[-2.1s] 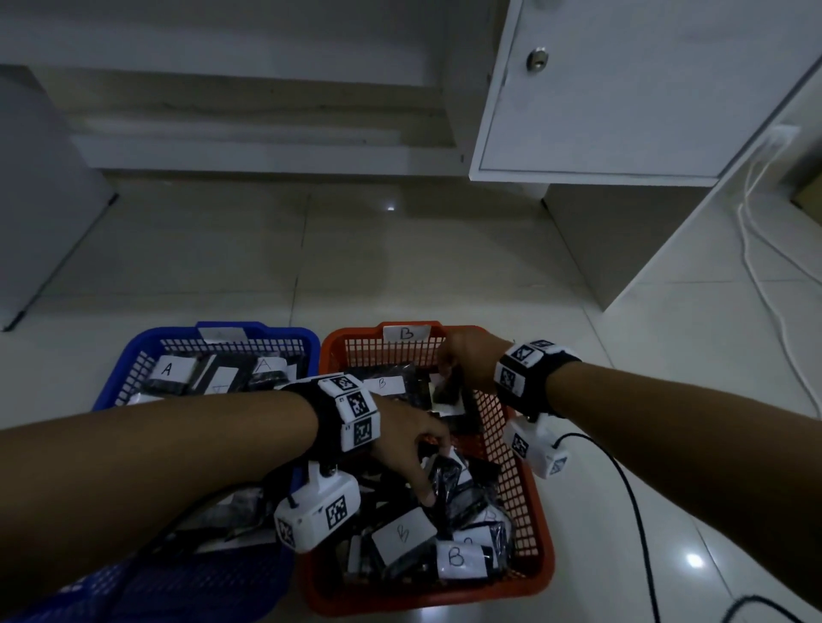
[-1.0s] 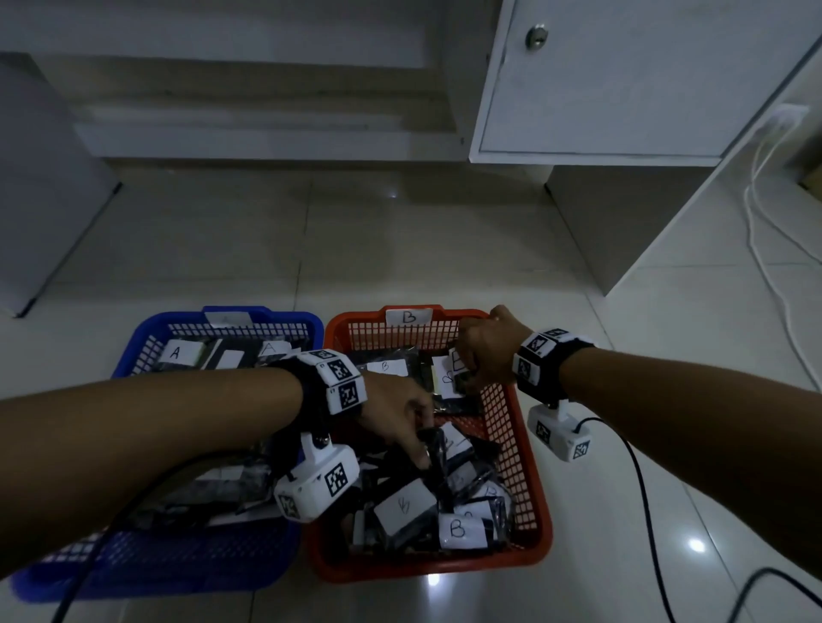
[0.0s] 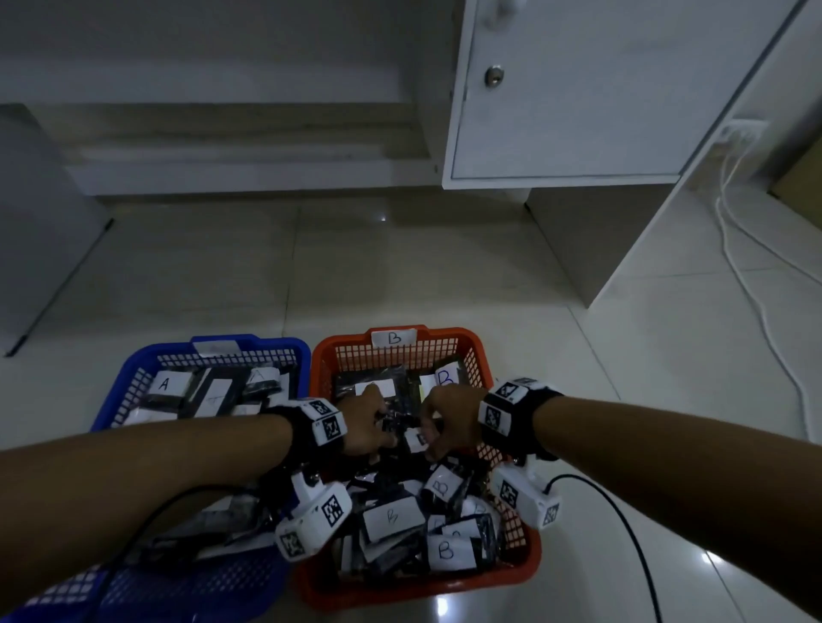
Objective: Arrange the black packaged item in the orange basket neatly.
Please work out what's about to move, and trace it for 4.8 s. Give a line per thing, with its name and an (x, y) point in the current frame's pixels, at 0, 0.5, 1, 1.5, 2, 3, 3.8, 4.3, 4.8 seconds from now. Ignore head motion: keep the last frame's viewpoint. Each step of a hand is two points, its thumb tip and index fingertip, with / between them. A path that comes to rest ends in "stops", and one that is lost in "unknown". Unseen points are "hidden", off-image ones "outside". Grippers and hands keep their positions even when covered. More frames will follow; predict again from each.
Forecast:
small black packet with faint B label: (390, 421) (381, 363) (396, 366) (386, 368) stops
small black packet with B label: (416, 439) (424, 367) (418, 367) (425, 371) (425, 371) (425, 371) (425, 371) hidden hidden
small glossy packet with B label: (443, 484) (443, 484) (443, 484) (443, 484) (438, 473) (428, 400) stops
black packet with wide B label: hidden hidden hidden hidden (398, 466) (404, 400) (391, 405) stops
long black packet with blue B label: hidden hidden hidden hidden hidden (444, 464) (425, 436) (438, 364) (430, 373)
left hand: (398, 440)/(379, 411) (382, 376)/(380, 354) (391, 375)/(383, 366) (421, 468)/(402, 452) (403, 473)/(400, 454) (402, 395)/(396, 398) (398, 527)/(396, 484) (399, 524)/(389, 490) (406, 511)/(385, 489)
right hand: (430, 454)/(433, 440) (436, 386)/(435, 365) (432, 384)/(432, 367) (460, 359)/(461, 333) (463, 488)/(438, 458) (443, 416)/(431, 386) (432, 446)/(437, 425) (440, 383)/(431, 335) (411, 389)/(431, 347)

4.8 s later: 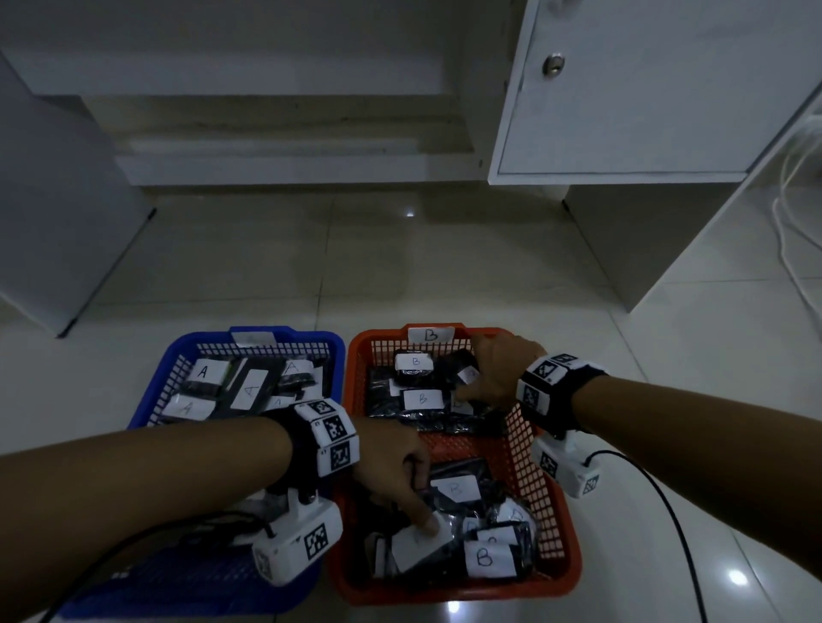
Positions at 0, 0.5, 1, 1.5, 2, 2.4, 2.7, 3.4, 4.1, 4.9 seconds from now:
small black packet with faint B label: (414, 365) (414, 365) (414, 365) (414, 365) (414, 365) (425, 365) (434, 364) (423, 362) stops
large black packet with faint B label: (421, 543) (421, 543) (421, 543) (424, 542) (424, 478) (421, 394) (388, 376) (384, 401) (388, 394) (384, 408)
left hand: (444, 515)/(420, 489) (429, 403)/(419, 368) (432, 447)/(421, 434) (430, 547)/(423, 510) (423, 445)/(422, 438) (412, 366)/(406, 365) (384, 344)/(385, 343) (384, 432)/(387, 383) (386, 416)/(385, 379) (382, 501)/(404, 469)
right hand: (447, 389)/(467, 347) (449, 385)/(474, 372) (499, 343)/(509, 330) (513, 373)/(514, 340) (507, 380)/(505, 349) (439, 390)/(439, 387) (451, 372)/(464, 375) (450, 408)/(453, 405) (435, 429)/(441, 396) (447, 486)/(445, 489)

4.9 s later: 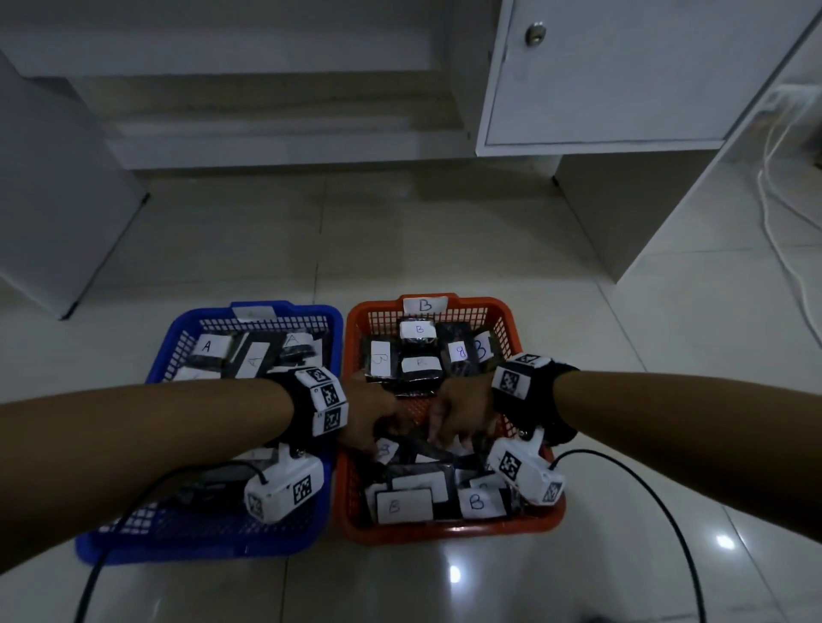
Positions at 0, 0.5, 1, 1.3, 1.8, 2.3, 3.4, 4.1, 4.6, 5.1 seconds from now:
wide black packet with white label: (450, 444) (450, 444) (450, 444) (450, 444) (450, 444) (450, 444) (450, 444) (450, 444) (450, 444) (449, 415)
small black packet with bold B label: (385, 451) (384, 373) (381, 345) stops
small black packet with blue B label: hidden (428, 440) (421, 355) stops
medium black packet with B label: hidden (387, 444) (387, 444) (387, 444) hidden hidden (404, 397) (384, 416) (394, 411) (395, 412)
left hand: (382, 456)/(401, 429) (389, 354)/(391, 346) (386, 356)/(382, 335) (383, 360)/(383, 337) (418, 454)/(414, 443) (421, 472)/(424, 460) (394, 462)/(382, 458) (371, 466)/(365, 454) (382, 419)/(388, 412) (387, 430)/(392, 420)
right hand: (442, 442)/(440, 446) (434, 423)/(442, 426) (442, 357)/(444, 362) (445, 359)/(443, 356) (457, 455)/(464, 448) (481, 510)/(472, 487) (400, 393)/(422, 402) (398, 416)/(400, 406) (463, 449)/(439, 424) (466, 391)/(462, 393)

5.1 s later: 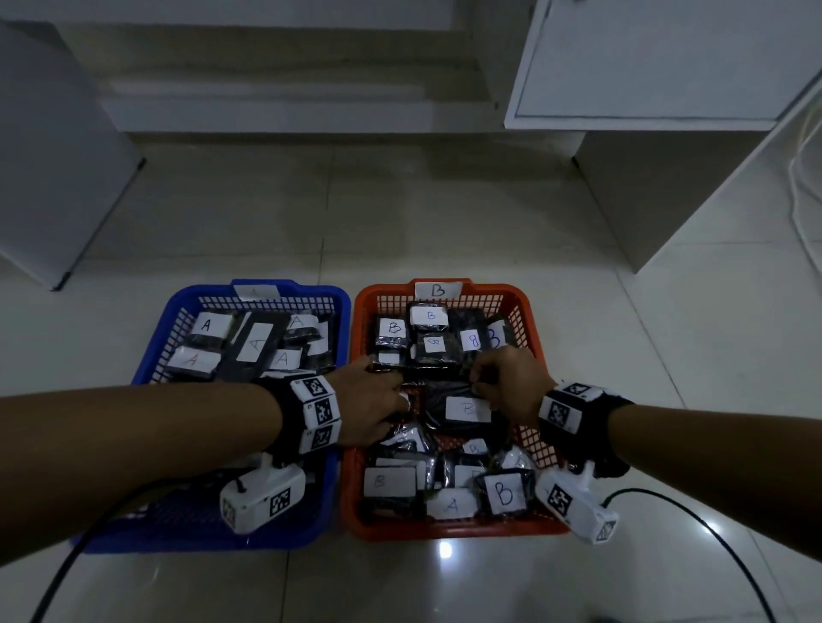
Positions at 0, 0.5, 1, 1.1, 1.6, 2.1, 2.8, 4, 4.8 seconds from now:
wide black packet with white label: (462, 409) (477, 398) (466, 410) (463, 407) (462, 408) (457, 410) (475, 421) stops
medium black packet with B label: (403, 401) (402, 398) (402, 393) (402, 392) hidden hidden hidden (414, 417) (433, 429)
left hand: (396, 421)/(401, 410) (396, 433)/(388, 431) (404, 431)/(416, 418) (403, 432)/(422, 422) (419, 429)/(436, 416) (419, 432)/(430, 414) (429, 438)/(443, 425) (412, 404)/(417, 391) (431, 420)/(435, 409)
right hand: (479, 383)/(475, 385) (492, 372)/(482, 376) (477, 393)/(473, 389) (479, 425)/(467, 413) (492, 426)/(477, 432) (488, 415)/(474, 416) (499, 434)/(494, 414) (488, 420)/(486, 419) (494, 418)/(487, 422)

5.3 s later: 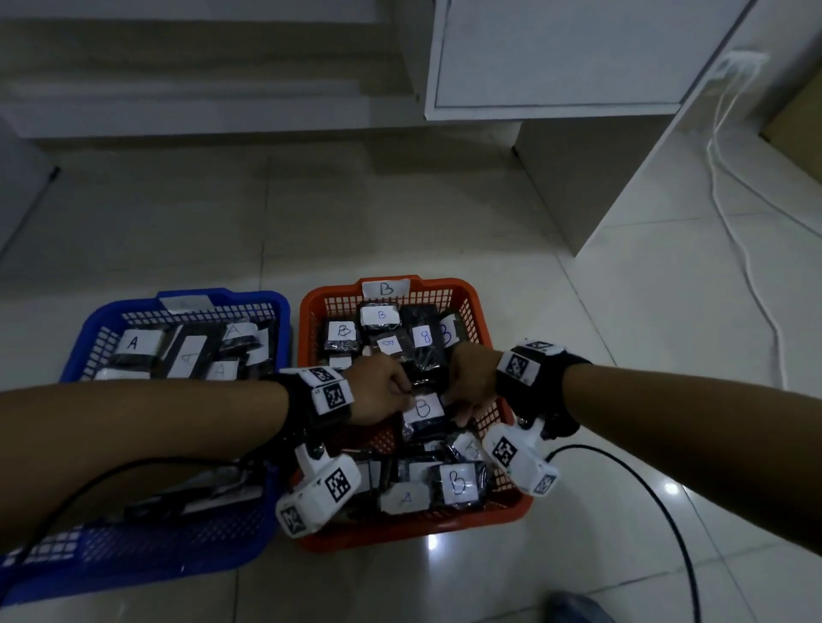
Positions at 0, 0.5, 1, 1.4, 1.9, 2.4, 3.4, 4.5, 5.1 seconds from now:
black packet with bold B label: (459, 483) (459, 483) (459, 483) (459, 483) (456, 400) (450, 398) (447, 388) stops
medium black packet with B label: (423, 411) (439, 412) hidden hidden hidden hidden hidden hidden hidden
left hand: (413, 402)/(410, 392) (414, 428)/(415, 426) (403, 420)/(402, 415) (400, 423)/(403, 416) (405, 432)/(408, 422) (403, 431)/(406, 422) (387, 491)/(395, 475) (390, 436)/(391, 429) (367, 427)/(372, 426)
right hand: (446, 403)/(454, 401) (465, 392)/(477, 390) (456, 404)/(464, 409) (468, 441)/(452, 435) (453, 369)/(444, 372) (464, 417)/(448, 387) (479, 475)/(463, 452) (456, 368)/(453, 361) (462, 433)/(448, 429)

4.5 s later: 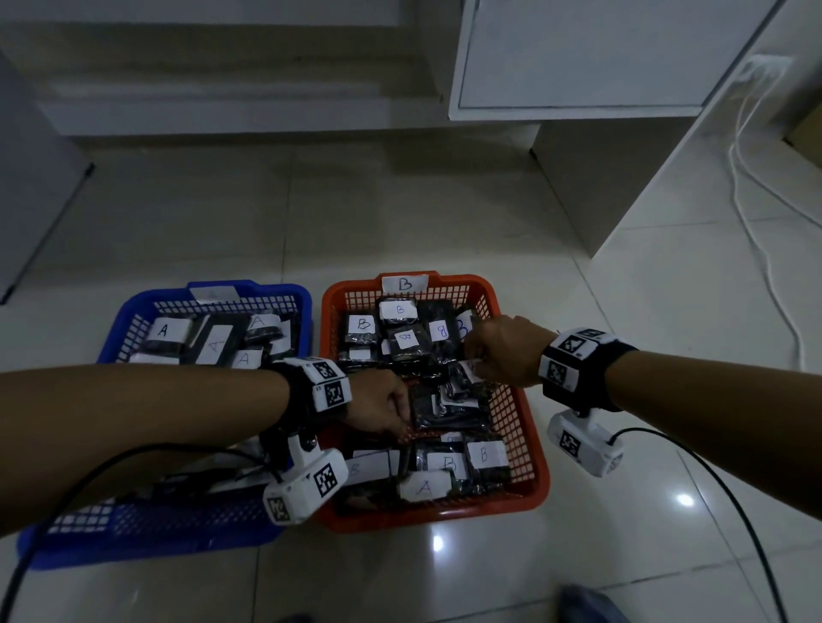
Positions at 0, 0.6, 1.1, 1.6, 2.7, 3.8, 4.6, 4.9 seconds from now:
left hand: (408, 426)/(408, 419) (385, 416)/(390, 415) (390, 393)/(380, 398) (384, 390)/(381, 392) (381, 397)/(378, 397) (369, 362)/(367, 369) (374, 379)/(368, 371) (357, 377)/(352, 376)
right hand: (472, 363)/(469, 356) (477, 426)/(464, 421) (426, 339)/(427, 342) (479, 399)/(472, 368) (449, 387)/(469, 369) (408, 368)/(406, 368) (392, 417)/(407, 414) (395, 438)/(397, 428)

